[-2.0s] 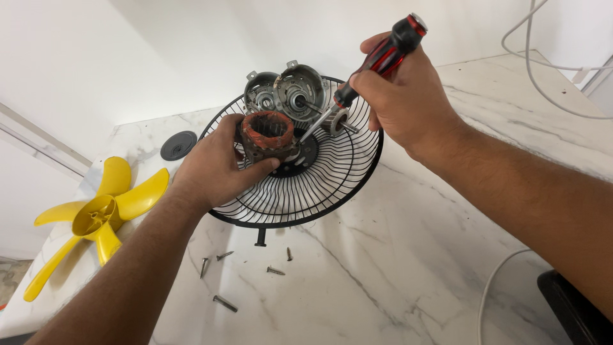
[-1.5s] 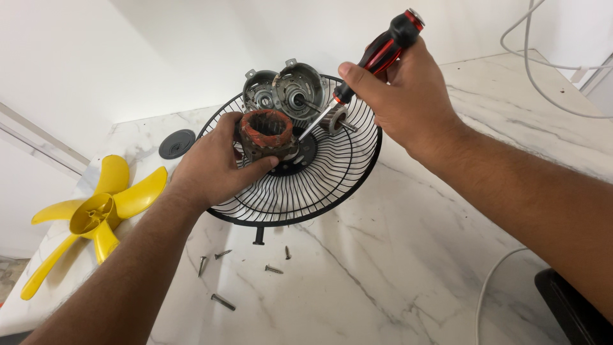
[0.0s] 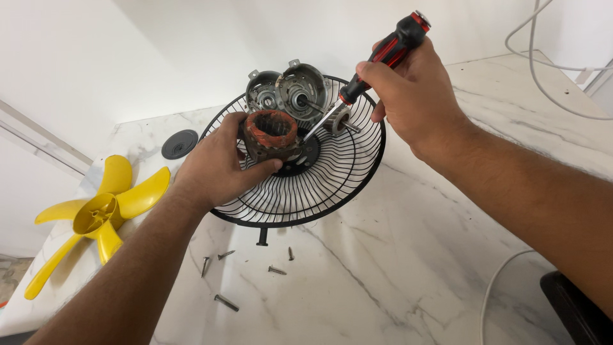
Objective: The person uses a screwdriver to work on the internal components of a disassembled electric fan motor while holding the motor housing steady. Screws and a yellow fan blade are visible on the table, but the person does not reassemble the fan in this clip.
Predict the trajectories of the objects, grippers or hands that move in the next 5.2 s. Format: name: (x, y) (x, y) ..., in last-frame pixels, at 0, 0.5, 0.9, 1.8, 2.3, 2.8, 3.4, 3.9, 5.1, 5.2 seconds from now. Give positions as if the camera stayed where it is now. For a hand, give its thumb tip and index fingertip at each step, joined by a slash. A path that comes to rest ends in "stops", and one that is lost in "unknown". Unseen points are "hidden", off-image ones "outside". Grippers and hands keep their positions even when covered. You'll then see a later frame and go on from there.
left hand: (277, 166)/(244, 119) (274, 173)/(243, 118) (267, 174)/(242, 123) (271, 173)/(244, 119) stops
right hand: (361, 66)/(378, 52) (364, 69)/(389, 56) (362, 78)/(386, 48) (346, 73)/(359, 72) (350, 68)/(357, 73) (365, 73)/(366, 57) (349, 76)/(357, 81) (359, 70)/(365, 44) (364, 80)/(369, 45) (359, 77)/(377, 56)

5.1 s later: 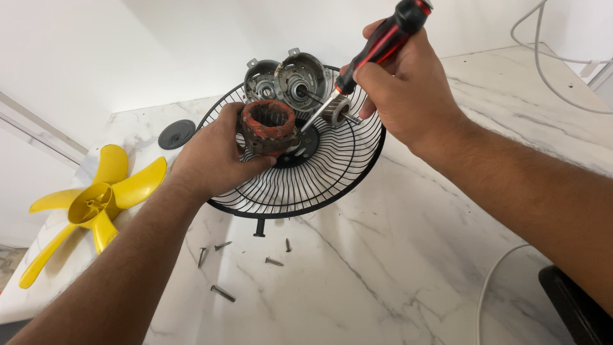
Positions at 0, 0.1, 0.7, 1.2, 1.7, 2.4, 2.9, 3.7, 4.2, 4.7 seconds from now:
right hand: (365, 69)/(370, 33) (360, 66)/(378, 45) (360, 64)/(369, 30) (350, 66)/(374, 45) (353, 46)/(373, 56) (354, 58)/(372, 45) (348, 61)/(371, 34) (353, 61)/(377, 43) (352, 60)/(375, 45) (354, 68)/(376, 41)

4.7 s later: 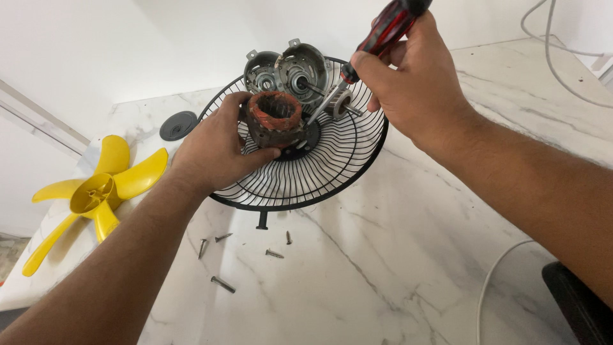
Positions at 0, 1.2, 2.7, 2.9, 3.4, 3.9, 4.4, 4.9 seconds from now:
right hand: (361, 59)/(384, 31) (359, 56)/(383, 26) (381, 44)/(379, 36) (365, 45)/(379, 67) (369, 38)/(379, 48) (371, 46)/(390, 34) (369, 45)/(389, 29) (373, 50)/(387, 20)

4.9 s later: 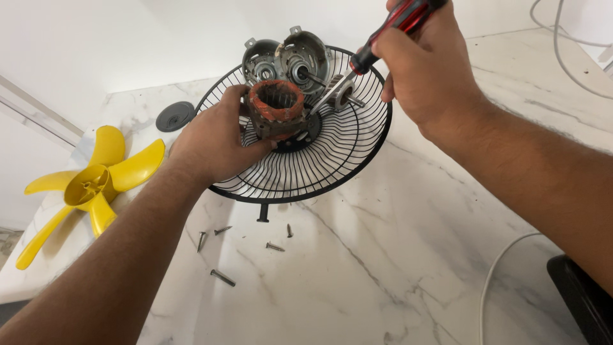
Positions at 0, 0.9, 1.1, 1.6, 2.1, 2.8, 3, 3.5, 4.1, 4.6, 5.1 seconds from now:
right hand: (380, 38)/(395, 6) (376, 34)/(397, 26) (385, 43)/(388, 26) (376, 34)/(399, 23) (379, 31)/(385, 9) (382, 27)/(385, 19) (373, 28)/(383, 44) (375, 28)/(391, 30) (380, 34)/outside (371, 41)/(385, 10) (372, 44)/(389, 19)

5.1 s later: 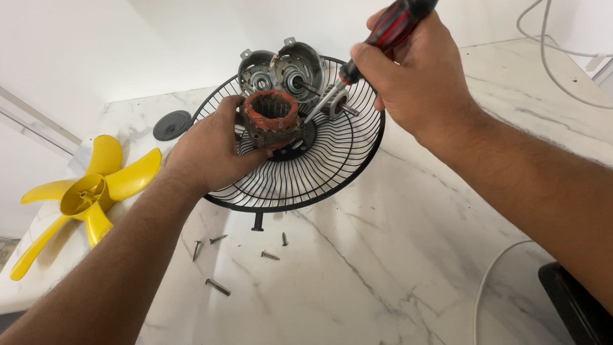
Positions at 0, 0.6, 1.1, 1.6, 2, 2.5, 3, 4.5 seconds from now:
right hand: (364, 55)/(380, 31) (369, 49)/(372, 17) (358, 46)/(378, 37) (366, 46)/(381, 29) (374, 37)/(378, 29) (373, 49)/(379, 22) (369, 26)/(375, 33) (368, 28)/(373, 45)

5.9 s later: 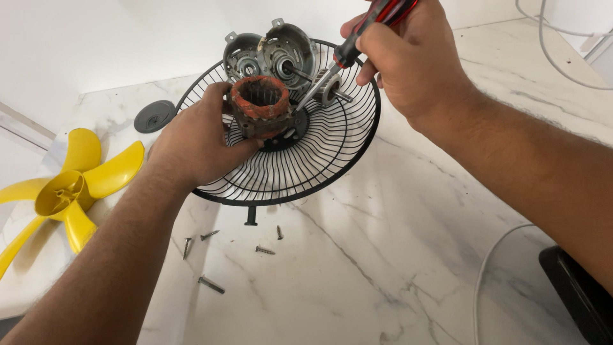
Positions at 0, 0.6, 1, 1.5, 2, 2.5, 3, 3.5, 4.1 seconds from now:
right hand: (368, 34)/(364, 19) (354, 30)/outside (365, 38)/(377, 3) (357, 40)/(372, 8) (355, 45)/(377, 29) (356, 42)/(378, 26) (362, 40)/(371, 13) (367, 45)/(377, 17) (362, 47)/(383, 8)

